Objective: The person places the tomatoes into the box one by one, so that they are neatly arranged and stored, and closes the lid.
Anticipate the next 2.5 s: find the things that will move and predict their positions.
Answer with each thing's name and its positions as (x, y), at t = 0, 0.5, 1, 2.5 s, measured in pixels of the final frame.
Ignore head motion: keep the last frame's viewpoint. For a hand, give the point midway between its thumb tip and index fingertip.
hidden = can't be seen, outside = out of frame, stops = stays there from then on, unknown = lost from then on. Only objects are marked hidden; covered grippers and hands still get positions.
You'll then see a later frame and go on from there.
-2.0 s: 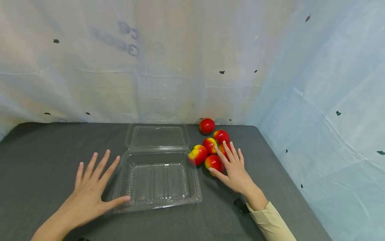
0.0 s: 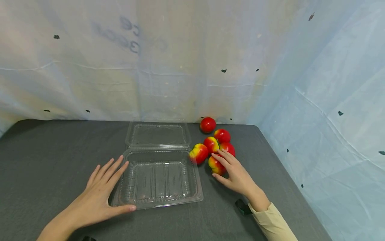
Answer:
red and yellow tomato: (217, 164) (219, 165) (218, 165) (208, 153)
right hand: (211, 167) (214, 168) (213, 168) (204, 156)

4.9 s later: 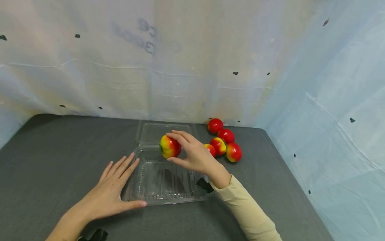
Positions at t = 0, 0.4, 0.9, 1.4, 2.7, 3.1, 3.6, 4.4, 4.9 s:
red and yellow tomato: (170, 146) (161, 150) (155, 156) (151, 162) stops
right hand: (165, 148) (155, 152) (149, 158) (144, 163) (142, 165) (144, 164) (143, 164) (147, 162) (156, 155)

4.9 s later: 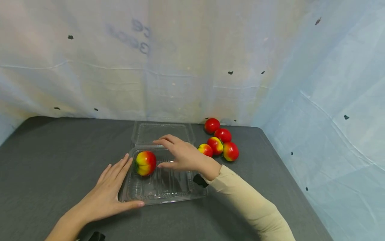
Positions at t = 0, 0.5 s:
right hand: (153, 156) (163, 151)

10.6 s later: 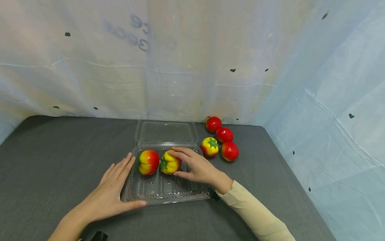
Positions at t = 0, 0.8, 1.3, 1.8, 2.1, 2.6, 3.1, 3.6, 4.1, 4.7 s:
right hand: (169, 165) (165, 165) (164, 164) (169, 163) (176, 161) (186, 158) (194, 156) (201, 152) (203, 150) (204, 149)

